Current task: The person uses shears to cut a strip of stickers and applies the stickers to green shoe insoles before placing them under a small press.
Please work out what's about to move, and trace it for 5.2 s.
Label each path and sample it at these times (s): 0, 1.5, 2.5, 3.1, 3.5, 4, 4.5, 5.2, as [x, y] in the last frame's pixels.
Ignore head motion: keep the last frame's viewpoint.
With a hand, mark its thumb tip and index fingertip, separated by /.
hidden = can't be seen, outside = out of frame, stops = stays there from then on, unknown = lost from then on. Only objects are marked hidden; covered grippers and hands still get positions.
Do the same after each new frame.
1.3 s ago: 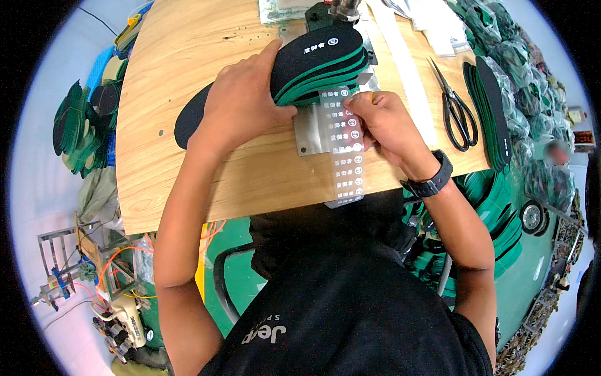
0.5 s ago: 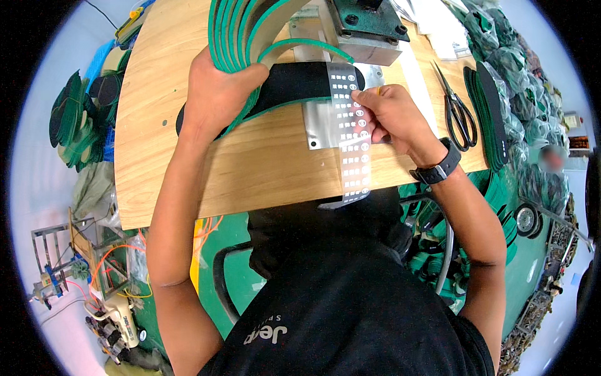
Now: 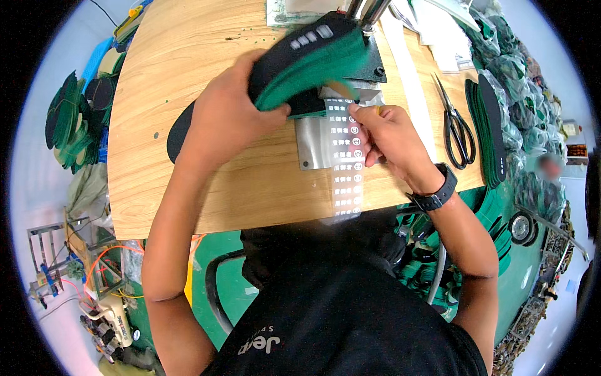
stack of black and green insoles: [270, 86] [267, 77] [277, 85] [234, 66] [237, 69] [236, 67] [242, 74] [256, 91]
clear strip of white stickers: [345, 155] [342, 156] [356, 159] [338, 151] [340, 148] [340, 147] [342, 157] [408, 137]
left hand: [280, 105]/[264, 60] [270, 103]/[256, 59] [274, 109]/[269, 60] [237, 76]/[225, 64] [238, 81]/[228, 68] [237, 78]/[226, 69] [247, 84]/[237, 67] [246, 122]/[229, 63]
right hand: [352, 107]/[356, 133] [351, 111]/[356, 137] [385, 107]/[382, 126] [349, 110]/[355, 133] [349, 106]/[355, 129] [350, 106]/[355, 130] [349, 107]/[356, 132] [426, 53]/[416, 62]

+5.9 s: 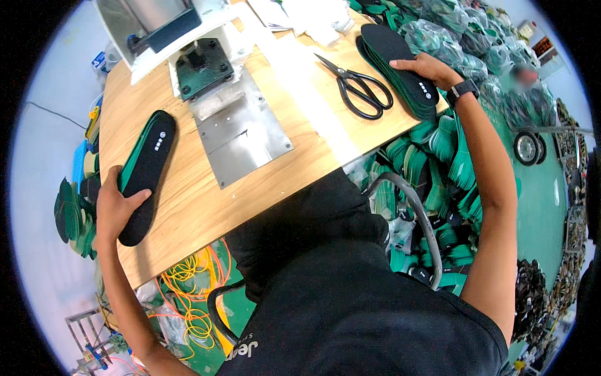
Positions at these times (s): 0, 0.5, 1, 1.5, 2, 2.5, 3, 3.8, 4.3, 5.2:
stack of black and green insoles: [146, 174] [155, 179] [163, 206] [95, 265] [124, 234] [128, 265] [139, 343] [285, 119] [342, 50] [547, 137]
stack of black and green insoles: [399, 70] [399, 64] [48, 230] [114, 265] [145, 255] [167, 283] [205, 353] [301, 232] [357, 170] [476, 125]
yellow rubber band: hidden hidden hidden hidden [155, 187] [135, 231] [192, 285] [226, 111] [390, 178] [382, 175]
left hand: [145, 196]/[126, 174] [148, 210]/[128, 182] [136, 241]/[119, 215] [132, 297]/[87, 263] [119, 280]/[111, 225] [109, 263]/[114, 234] [209, 266]/[214, 248] [182, 154]/[199, 150] [360, 230]/[354, 223] [395, 191]/[376, 91]
right hand: [394, 65]/[402, 72] [397, 70]/[420, 54] [306, 56]/[266, 55] [161, 256]/[117, 190] [185, 235]/[136, 191] [185, 295]/[133, 251] [274, 359]/[163, 311] [344, 199]/[337, 99] [345, 154]/[371, 85] [414, 207]/[444, 138]

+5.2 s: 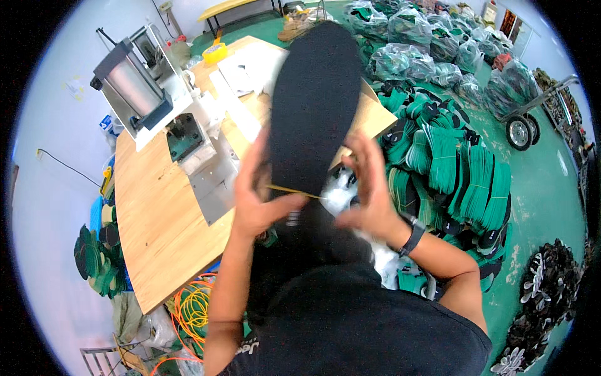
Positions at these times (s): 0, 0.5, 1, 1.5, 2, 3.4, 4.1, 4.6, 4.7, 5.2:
stack of black and green insoles: [449, 94] [520, 108] hidden hidden hidden hidden hidden hidden hidden hidden
stack of black and green insoles: [310, 127] [512, 159] hidden hidden hidden hidden hidden hidden hidden hidden
stack of black and green insoles: hidden hidden hidden hidden hidden [145, 245] [146, 245] [144, 225] [145, 220] [194, 222]
banded stack of tan and green insoles: hidden hidden hidden hidden hidden [143, 262] [142, 266] [146, 252] [139, 235] [126, 212]
left hand: [306, 200]/[277, 133] [239, 228]/[237, 205] [115, 280]/[119, 281] [105, 256]/[105, 255] [109, 239]/[115, 238] [147, 276]/[135, 270] [150, 271]/[137, 256] [141, 236]/[121, 231] [134, 227]/[118, 218] [147, 221]/[136, 187]
right hand: [334, 211]/[353, 148] [449, 136]/[478, 127] unknown

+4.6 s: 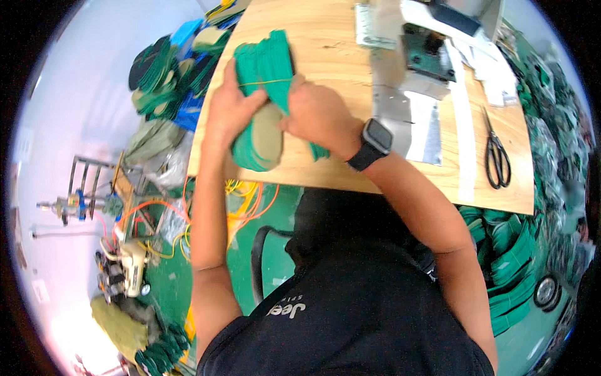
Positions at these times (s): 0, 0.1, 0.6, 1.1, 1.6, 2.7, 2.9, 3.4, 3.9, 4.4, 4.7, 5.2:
stack of black and green insoles: [284, 80] [293, 76] [365, 135] [361, 138] [370, 142] [371, 151] [369, 149] [373, 150] [376, 144] [370, 140] [370, 128] [364, 104]
banded stack of tan and green insoles: [254, 108] [255, 81] [253, 47] stops
left hand: [266, 88]/[235, 62] [260, 70]/[238, 46] [300, 80]/[318, 34] [323, 153]/[331, 119] [324, 166]/[321, 99] [322, 163]/[313, 115] [319, 161]/[313, 111] [321, 140]/[313, 109] [315, 166]/[315, 105] [309, 162]/[308, 94] [307, 151]/[307, 86] [310, 126]/[306, 67]
right hand: [287, 120]/[301, 98] [296, 119]/[309, 99] [407, 174]/[412, 144] [402, 174]/[381, 119] [419, 174]/[424, 131] [412, 172]/[431, 124] [412, 178]/[426, 133] [424, 156]/[433, 132] [420, 179]/[440, 133] [427, 175]/[443, 134] [425, 159]/[438, 122] [420, 129]/[433, 106]

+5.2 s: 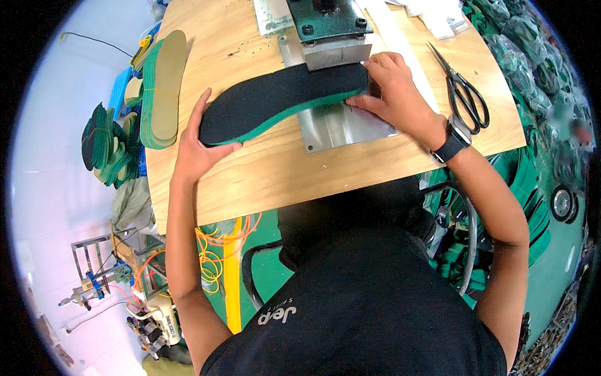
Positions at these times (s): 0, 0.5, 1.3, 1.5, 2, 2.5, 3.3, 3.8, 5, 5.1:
clear strip of white stickers: [404, 47] [404, 47] [384, 10] [410, 19] [416, 171] [392, 195] [376, 194] [403, 199] [427, 196] [408, 184]
black shears: [461, 92] [461, 92] [461, 92] [463, 89] [468, 80] [479, 165] [450, 213] [444, 214] [459, 86] [459, 86]
left hand: [240, 148]/[211, 91] [239, 144]/[202, 85] [283, 158]/[288, 150] [344, 140]/[352, 138] [391, 164]/[387, 157] [375, 158]/[380, 156] [372, 171]/[382, 178] [400, 184]/[404, 191] [403, 188]/[413, 179] [381, 175]/[397, 161]
right hand: [359, 99]/[365, 68] [356, 93]/[365, 69] [379, 15]/[392, 18] [399, 20]/[401, 30] [467, 115]/[476, 97] [469, 161]/[471, 122] [443, 260]/[435, 177] [443, 262]/[427, 187] [436, 153]/[442, 115] [393, 202]/[390, 166]

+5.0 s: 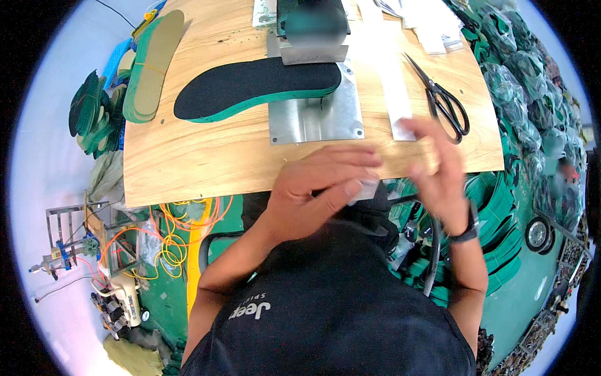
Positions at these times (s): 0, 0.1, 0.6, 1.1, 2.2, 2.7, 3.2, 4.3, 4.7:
clear strip of white stickers: [362, 190] [344, 180] [324, 133] [323, 122] [323, 128] [325, 125] [327, 128] [321, 131] [341, 132]
stack of black and green insoles: [255, 86] [255, 86] [255, 81] [266, 80] [266, 86] [265, 81] [263, 83] [271, 77] [262, 79]
left hand: [358, 189]/[370, 181] [335, 171]/[353, 160] [267, 86]/[261, 44] [277, 92]/[271, 53] [279, 96]/[272, 54] [269, 90]/[264, 65] [237, 71]/[233, 75] [275, 95]/[272, 48] [244, 59]/[247, 48]
right hand: [401, 160]/[413, 123] [347, 202]/[350, 166] [330, 113]/[322, 127] [324, 82]/[314, 100] [325, 82]/[317, 96] [336, 86]/[324, 98] [338, 85]/[326, 95] [337, 90]/[325, 97] [355, 86]/[347, 90]

